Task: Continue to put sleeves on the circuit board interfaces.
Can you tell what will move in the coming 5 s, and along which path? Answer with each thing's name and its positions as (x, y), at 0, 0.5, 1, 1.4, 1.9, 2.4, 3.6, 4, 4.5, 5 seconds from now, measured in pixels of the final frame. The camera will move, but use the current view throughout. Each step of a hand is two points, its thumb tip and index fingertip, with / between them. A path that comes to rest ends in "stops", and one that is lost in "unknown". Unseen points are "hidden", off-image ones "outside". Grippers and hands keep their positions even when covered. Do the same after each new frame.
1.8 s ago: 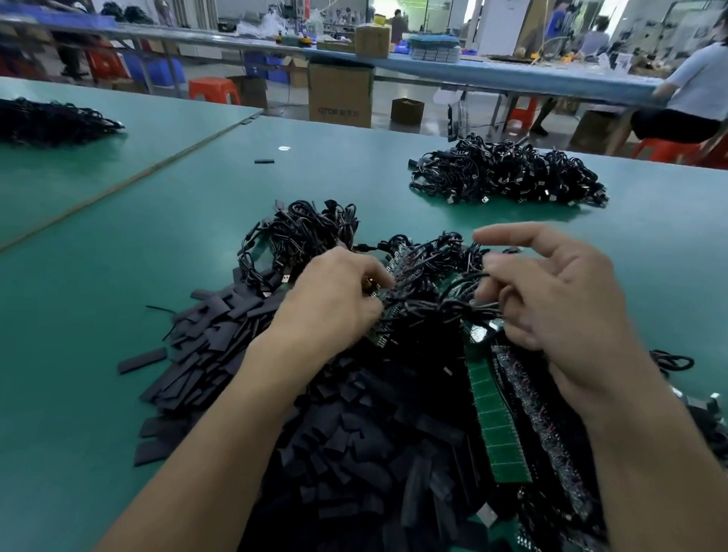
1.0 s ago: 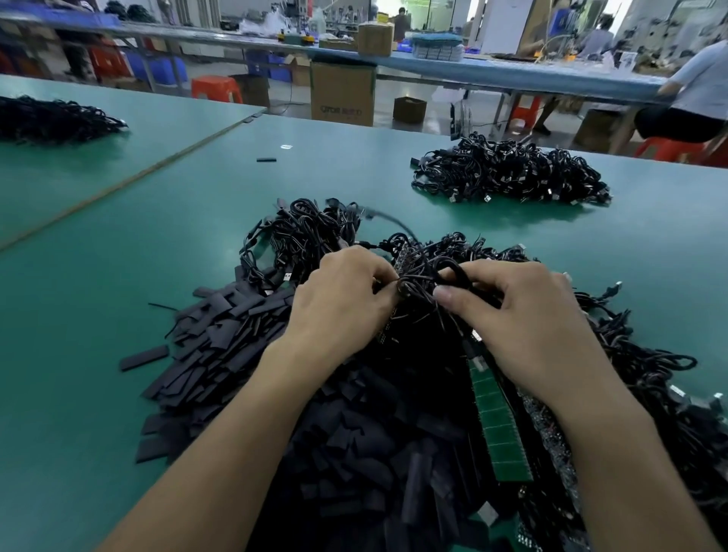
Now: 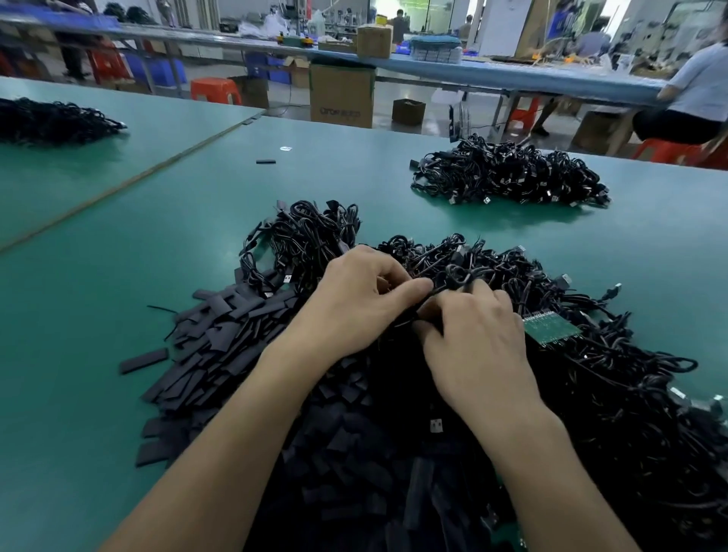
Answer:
black USB cable with small circuit board: (438, 290) (456, 269) (550, 253) (412, 223) (321, 235) (285, 175) (431, 240) (438, 241) (446, 242) (446, 247)
green circuit board panel with cables: (392, 292) (391, 292) (390, 292) hidden hidden hidden (401, 305) stops
left hand: (424, 277)/(410, 294) (417, 262)/(402, 297) (390, 289)/(385, 270) (401, 186)/(422, 212) (280, 147)/(330, 179) (287, 172)/(275, 127) (410, 239)/(424, 218) (416, 230)/(426, 235) (425, 245)/(436, 235) (424, 250)/(438, 241)
right hand: (414, 316)/(420, 308) (487, 272)/(482, 283) (583, 233)/(558, 218) (430, 298)/(400, 312) (384, 301)/(368, 288) (311, 396)/(274, 371) (463, 252)/(480, 223) (480, 243)/(492, 227) (486, 243)/(491, 226) (482, 252)/(490, 220)

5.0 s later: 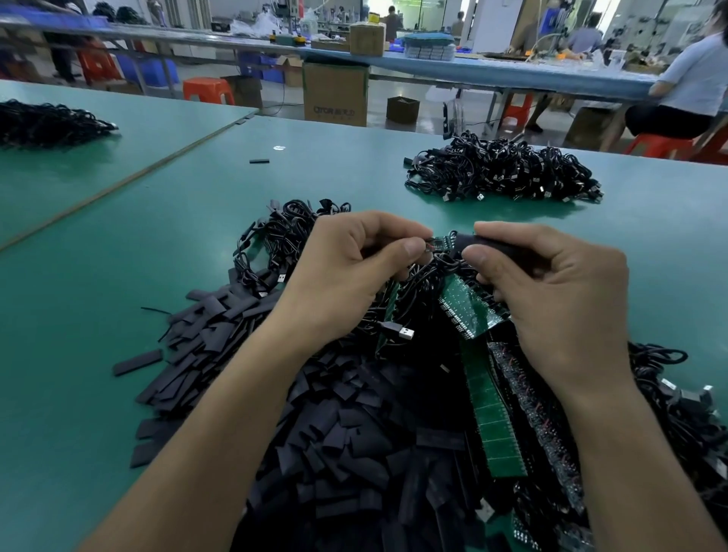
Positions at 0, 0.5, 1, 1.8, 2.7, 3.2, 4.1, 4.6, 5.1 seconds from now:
black USB cable with small circuit board: (437, 244) (436, 264) (432, 258) (445, 247) (462, 241) (308, 167) (305, 194) (337, 206) (314, 219)
black heat-shrink sleeve: (483, 247) (464, 264) (464, 260) (464, 226) (521, 218) (322, 92) (240, 185) hidden hidden
green circuit board panel with cables: (391, 302) (391, 302) (391, 302) (391, 302) (391, 302) (391, 302) (391, 302) (391, 302) (410, 276)
left hand: (415, 247)/(428, 237) (437, 268)/(415, 266) (424, 255)/(425, 276) (433, 257)/(444, 272) (419, 272)/(400, 296) (316, 185)/(334, 200) (341, 193)/(289, 159) (343, 200)/(336, 195) (409, 271)/(397, 300)
right hand: (471, 248)/(479, 216) (453, 266)/(451, 245) (448, 261)/(454, 239) (468, 222)/(492, 188) (514, 214)/(532, 190) (476, 235)/(461, 229) (440, 263)/(427, 260) (438, 267)/(426, 256) (422, 289)/(417, 279)

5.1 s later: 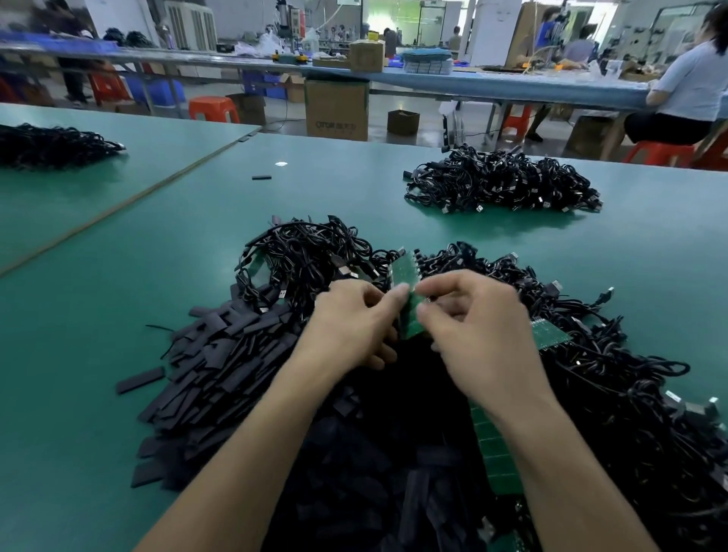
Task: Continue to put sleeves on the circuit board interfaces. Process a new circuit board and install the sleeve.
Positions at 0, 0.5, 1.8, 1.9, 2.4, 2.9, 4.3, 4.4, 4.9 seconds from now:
green circuit board panel with cables: (406, 291) (403, 268) (444, 271) (443, 275) (448, 270) (456, 274) (488, 292) stops
black USB cable with small circuit board: hidden hidden (385, 257) (383, 267) (421, 263) (431, 265) (315, 194) (325, 203) (343, 195)
left hand: (407, 286)/(395, 314) (411, 271)/(392, 279) (391, 250)/(384, 249) (393, 258)/(386, 273) (426, 265)/(418, 277) (437, 268)/(418, 286) (300, 192)/(319, 171) (315, 203)/(321, 173) (341, 202)/(343, 194)
right hand: (420, 304)/(414, 294) (411, 297)/(431, 260) (472, 263)/(473, 262) (468, 263)/(474, 263) (428, 273)/(417, 254) (431, 271)/(423, 281) (398, 287)/(392, 262) (368, 327)/(352, 313) (361, 381)/(328, 345)

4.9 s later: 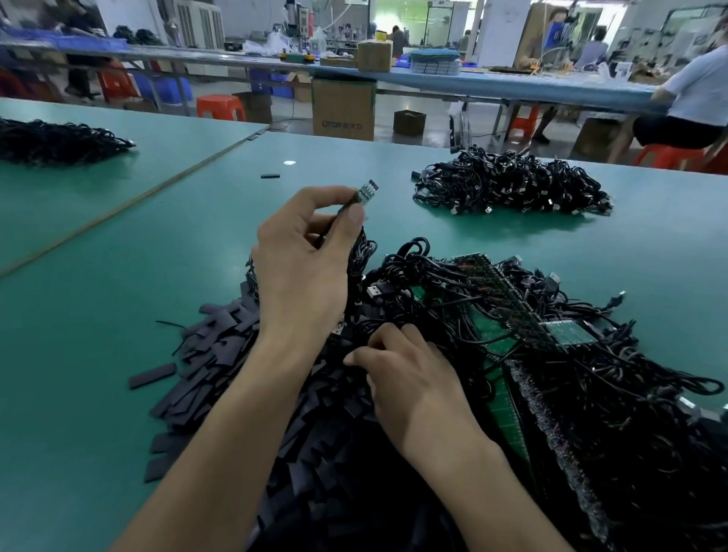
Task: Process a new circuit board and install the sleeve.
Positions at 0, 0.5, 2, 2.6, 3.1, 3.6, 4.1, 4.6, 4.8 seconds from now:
black USB cable with small circuit board: (361, 196) (367, 205) (423, 243) (439, 247) (442, 249) (442, 252) (441, 256) (438, 282) (440, 275)
black heat-shrink sleeve: hidden hidden (450, 287) (491, 253) (489, 254) (488, 256) (484, 260) (473, 287) (478, 283)
left hand: (358, 203)/(361, 194) (365, 211)/(368, 201) (428, 251)/(419, 236) (437, 256)/(433, 245) (442, 260)/(434, 253) (441, 262)/(429, 258) (439, 267)/(430, 260) (446, 297)/(438, 277) (453, 288)/(428, 272)
right hand: (372, 381)/(339, 344) (356, 374)/(354, 353) (435, 290)/(429, 268) (477, 250)/(484, 227) (468, 252)/(483, 219) (475, 247)/(481, 232) (463, 263)/(475, 230) (446, 292)/(447, 262) (457, 284)/(452, 260)

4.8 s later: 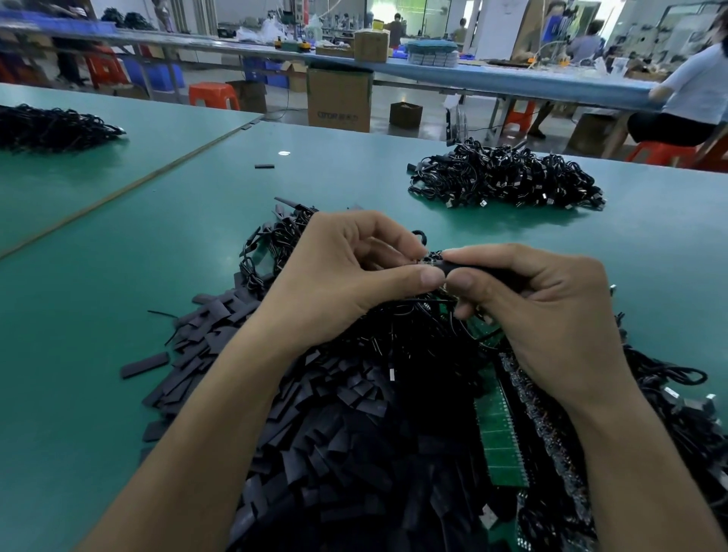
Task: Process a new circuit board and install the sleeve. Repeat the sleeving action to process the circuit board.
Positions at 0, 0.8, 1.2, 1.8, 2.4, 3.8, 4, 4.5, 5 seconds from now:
green circuit board panel with cables: (464, 305) (464, 305) (464, 305) (464, 305) (464, 305) (470, 286) (472, 284) (467, 288) (466, 288)
black heat-shrink sleeve: (471, 272) (470, 263) (457, 265) (460, 237) (470, 238) hidden hidden hidden hidden
left hand: (447, 277)/(422, 261) (423, 255)/(416, 275) (429, 266)/(425, 282) (434, 263)/(436, 280) (438, 289)/(436, 272) (411, 227)/(410, 241) (427, 252)/(430, 263) (425, 267)/(426, 279) (435, 254)/(446, 277)
right hand: (451, 274)/(446, 250) (459, 263)/(457, 242) (454, 263)/(449, 248) (481, 226)/(488, 199) (469, 233)/(499, 215) (437, 282)/(434, 274) (440, 281)/(436, 273) (430, 283)/(431, 284) (432, 286)/(434, 290)

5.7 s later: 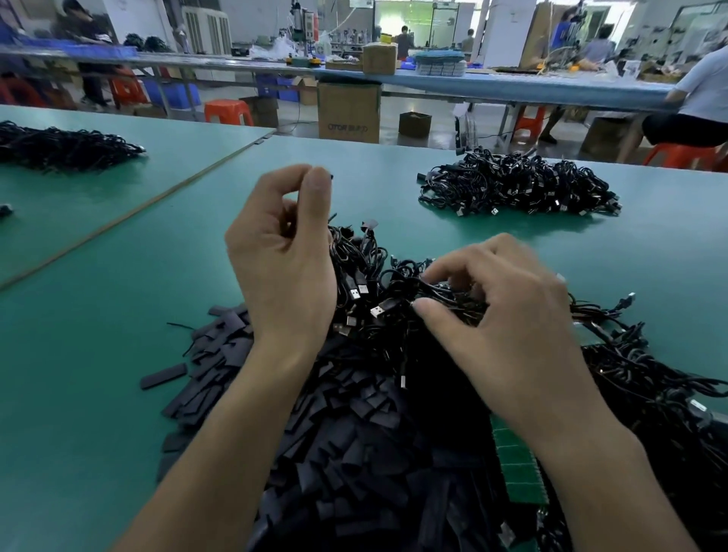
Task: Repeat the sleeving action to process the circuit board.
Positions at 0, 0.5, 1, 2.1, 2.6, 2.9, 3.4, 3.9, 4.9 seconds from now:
green circuit board panel with cables: (478, 305) (501, 323) (501, 323) hidden hidden hidden hidden hidden hidden
black USB cable with small circuit board: (326, 182) (330, 182) (363, 196) (436, 247) (443, 252) (442, 256) (446, 255) (450, 262) (448, 263)
left hand: (314, 168)/(330, 184) (327, 193)/(329, 165) (353, 202)/(363, 191) (427, 254)/(432, 243) (432, 259)/(438, 249) (428, 262)/(432, 254) (434, 267)/(435, 258) (435, 267)/(438, 260) (436, 271)/(438, 265)
right hand: (417, 303)/(422, 283) (345, 387)/(340, 363) (370, 334)/(383, 343) (472, 258)/(482, 234) (467, 263)/(480, 224) (465, 268)/(474, 239) (469, 267)/(480, 236) (469, 271)/(479, 247) (462, 272)/(480, 239)

